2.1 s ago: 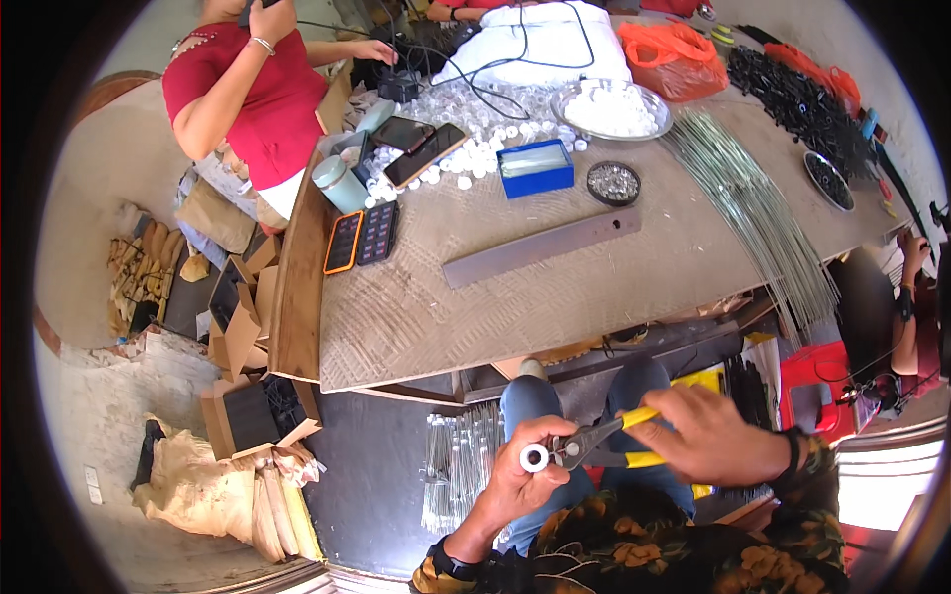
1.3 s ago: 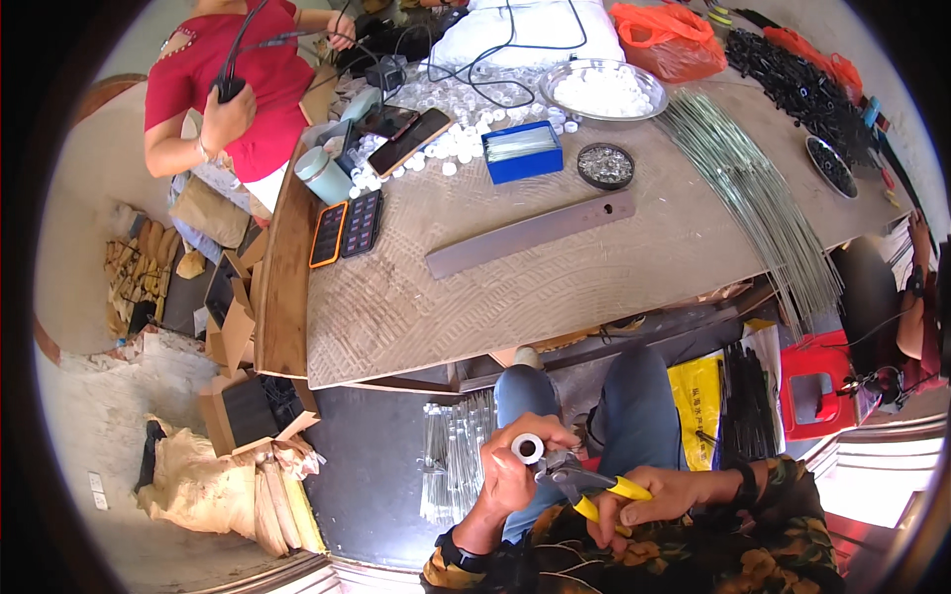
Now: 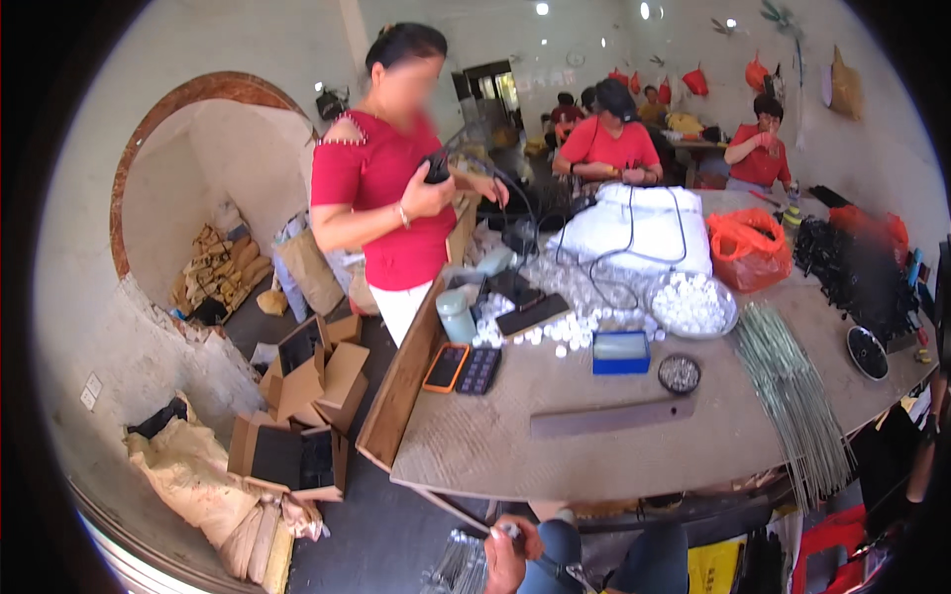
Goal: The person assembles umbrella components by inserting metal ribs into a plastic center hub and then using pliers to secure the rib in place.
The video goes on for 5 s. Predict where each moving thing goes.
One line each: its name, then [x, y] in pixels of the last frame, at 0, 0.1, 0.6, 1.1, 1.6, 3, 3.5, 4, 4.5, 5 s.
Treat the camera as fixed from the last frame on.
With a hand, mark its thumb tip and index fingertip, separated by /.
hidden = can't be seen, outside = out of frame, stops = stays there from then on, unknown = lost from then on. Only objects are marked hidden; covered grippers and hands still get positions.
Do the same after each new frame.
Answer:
yellow-handled pliers: [574, 576] [576, 578] [588, 587] [601, 581] [609, 568] [684, 357] [681, 359] [676, 354] [635, 518] [634, 546]
metal rib bundle with white hub: [517, 536] [518, 534] [520, 536] [525, 546] [533, 541] [567, 545] [562, 533] [560, 538] [580, 551] [585, 562]
left hand: [489, 529]/[526, 532] [495, 530]/[531, 533] [498, 532]/[530, 536] [505, 542]/[535, 543] [514, 534]/[536, 544] [552, 533]/[576, 547] [548, 522]/[570, 534] [545, 524]/[568, 539] [567, 541]/[588, 547] [568, 558]/[590, 548]
right hand: outside outside outside outside outside/[594, 593] [695, 384]/[696, 379] [688, 385]/[691, 376] [679, 381]/[678, 369] [613, 552]/[617, 542] [591, 571]/[598, 566]

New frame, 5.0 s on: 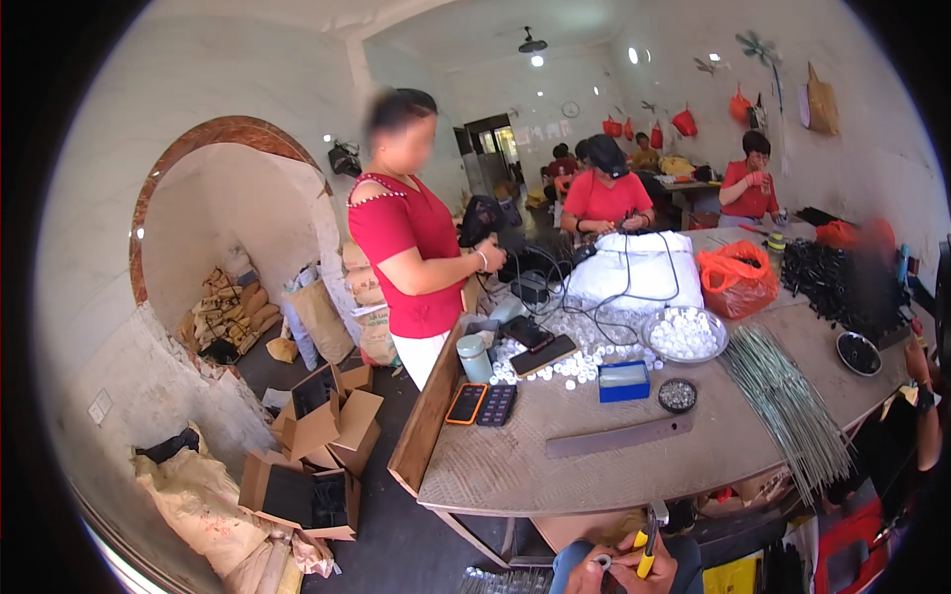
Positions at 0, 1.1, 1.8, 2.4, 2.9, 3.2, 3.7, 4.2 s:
yellow-handled pliers: [648, 541] [633, 539] [614, 587] [629, 566] [633, 565] [642, 582] [640, 573] [715, 451]
metal rib bundle with white hub: [603, 564] [575, 584] [557, 585] [560, 578] [570, 573] [567, 582] [578, 575] [461, 549]
left hand: [587, 560]/[607, 553] [573, 581]/[587, 577] [547, 589]/[574, 579] [552, 584]/[574, 566] [561, 577]/[588, 562] [548, 584]/[592, 577] [577, 583]/[602, 568] [448, 560]/[454, 535]
right hand: [610, 568]/[616, 562] [595, 574]/[592, 570] [643, 588]/[634, 572] [653, 567]/[660, 549] [663, 572]/[659, 553] [673, 593]/[667, 576] [679, 581]/[664, 569] [707, 472]/[722, 449]

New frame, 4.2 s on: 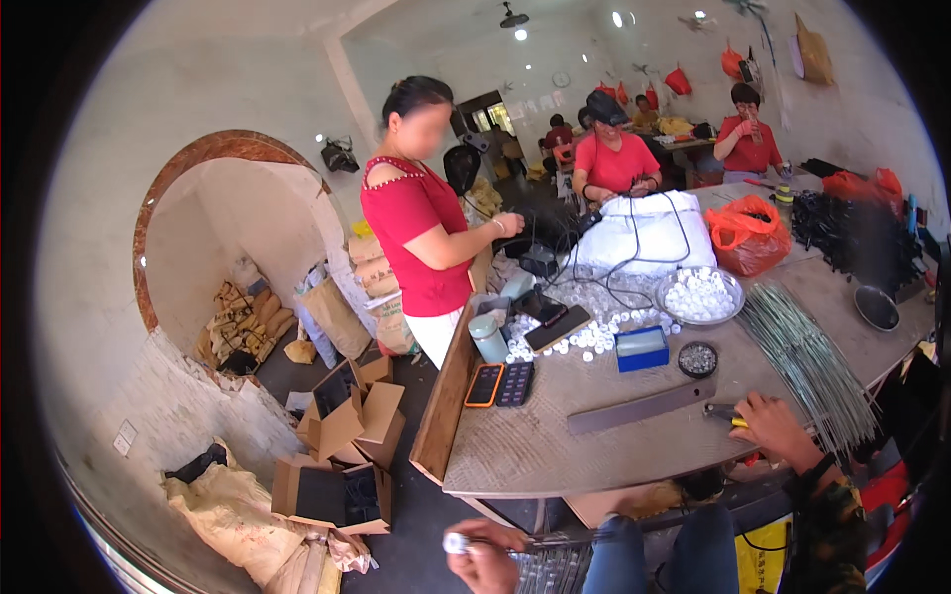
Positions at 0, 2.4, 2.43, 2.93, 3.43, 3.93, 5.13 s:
metal rib bundle with white hub: [483, 544] hidden hidden outside outside hidden hidden
left hand: [470, 556]/[475, 530] outside outside outside outside outside outside
right hand: [725, 438]/[738, 414] [597, 477]/[579, 460] [598, 475]/[580, 457] [620, 474]/[604, 450] [614, 475]/[611, 438] [646, 460]/[644, 422] [654, 452]/[632, 433]

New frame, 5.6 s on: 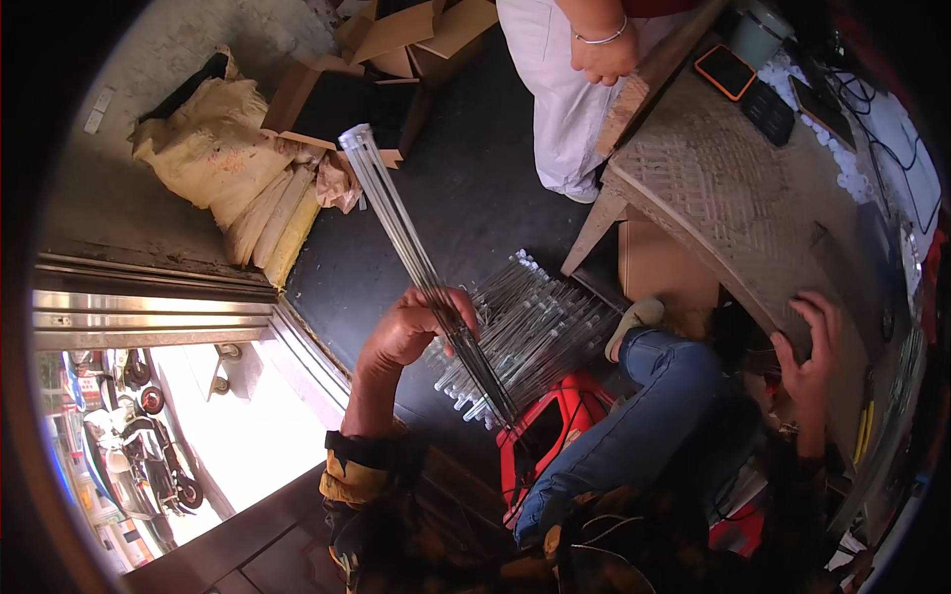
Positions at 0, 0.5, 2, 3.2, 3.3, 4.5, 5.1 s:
metal rib bundle with clear cap: [434, 297] [663, 458] [805, 497] [781, 533] [782, 530] [786, 515] [771, 525]
left hand: [458, 328]/[474, 333] [584, 380]/[598, 364] [800, 501]/[798, 477] [764, 553]/[770, 527] [764, 547]/[768, 523] [770, 521]/[768, 514] [763, 527]/[754, 522]
right hand: [784, 333]/[798, 303] [691, 538]/[740, 507] [813, 510]/[830, 468] [781, 560]/[783, 546] [781, 562]/[784, 544] [789, 539]/[791, 528] [760, 560]/[766, 545]

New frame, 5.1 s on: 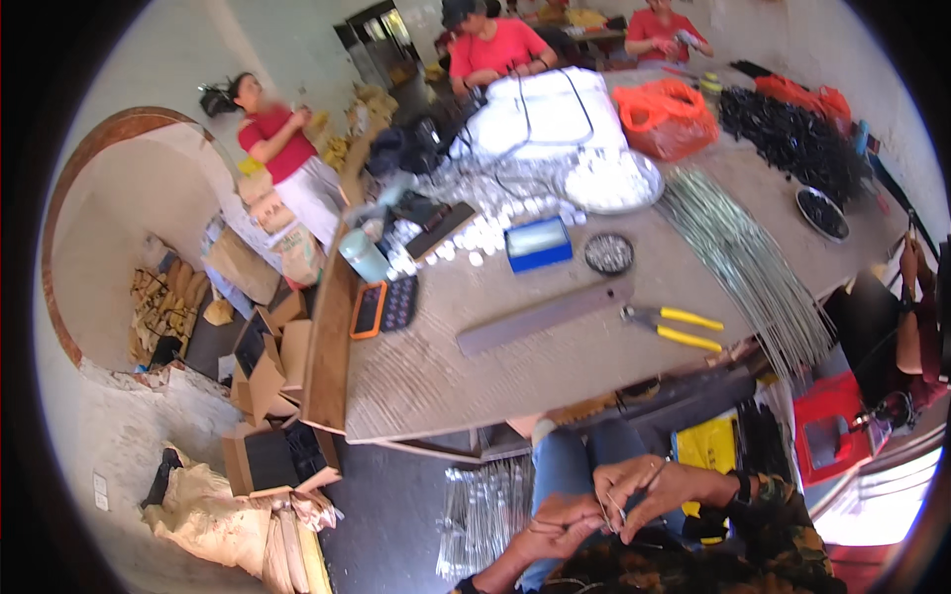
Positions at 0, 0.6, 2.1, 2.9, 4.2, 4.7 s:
metal rib bundle with clear cap: [609, 514] [587, 511] [600, 516] [592, 509] [540, 488] [502, 487]
left hand: [601, 522]/[599, 522] [592, 528]/[583, 521] [573, 560]/[595, 506] [582, 512]/[582, 509] [544, 500]/[537, 469] [489, 502]/[487, 493]
right hand: [623, 544]/[617, 530] [600, 533]/[602, 512] [634, 512]/[618, 504] [601, 509]/[594, 509] [532, 493]/[524, 438] [582, 198]/[586, 190]

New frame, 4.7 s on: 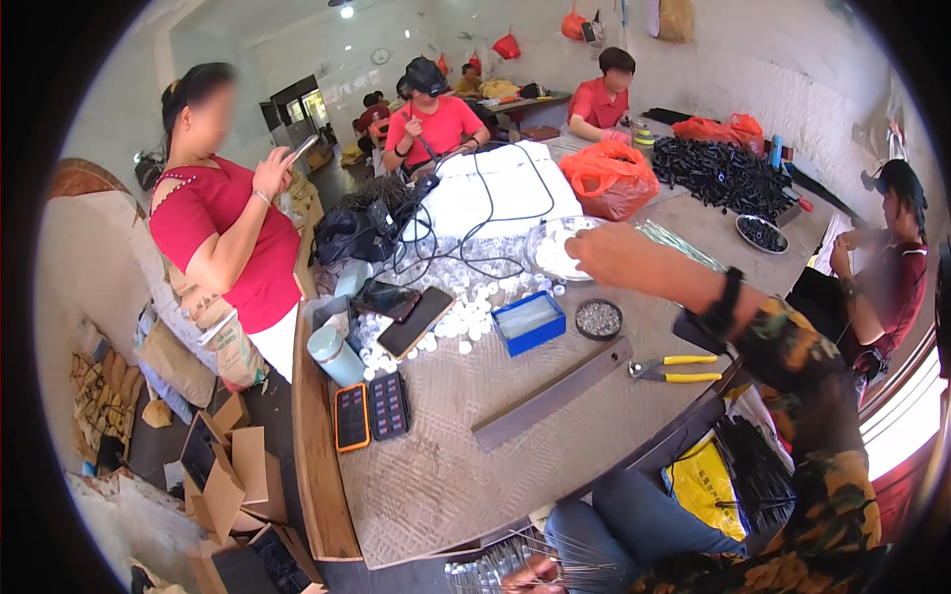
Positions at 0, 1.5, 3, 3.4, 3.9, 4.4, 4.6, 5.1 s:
metal rib bundle with clear cap: [557, 569] [651, 533] [686, 505] [683, 515] [679, 516] [678, 514] [673, 518] [662, 527]
clear plastic runner hub: hidden [649, 489] [684, 484] [679, 489] [680, 492] [681, 492] [669, 502] [651, 508]
left hand: [552, 586]/[543, 580] [665, 549]/[660, 515] [689, 515]/[680, 489] [677, 520]/[664, 493] [673, 524]/[660, 497] [673, 524]/[658, 495] [668, 527]/[656, 499] [656, 525]/[641, 507]
right hand: [568, 278]/[570, 269] [660, 486]/[629, 482] [689, 486]/[668, 467] [683, 493]/[677, 472] [687, 497]/[676, 476] [688, 496]/[684, 478] [684, 504]/[676, 484] [668, 519]/[642, 491]

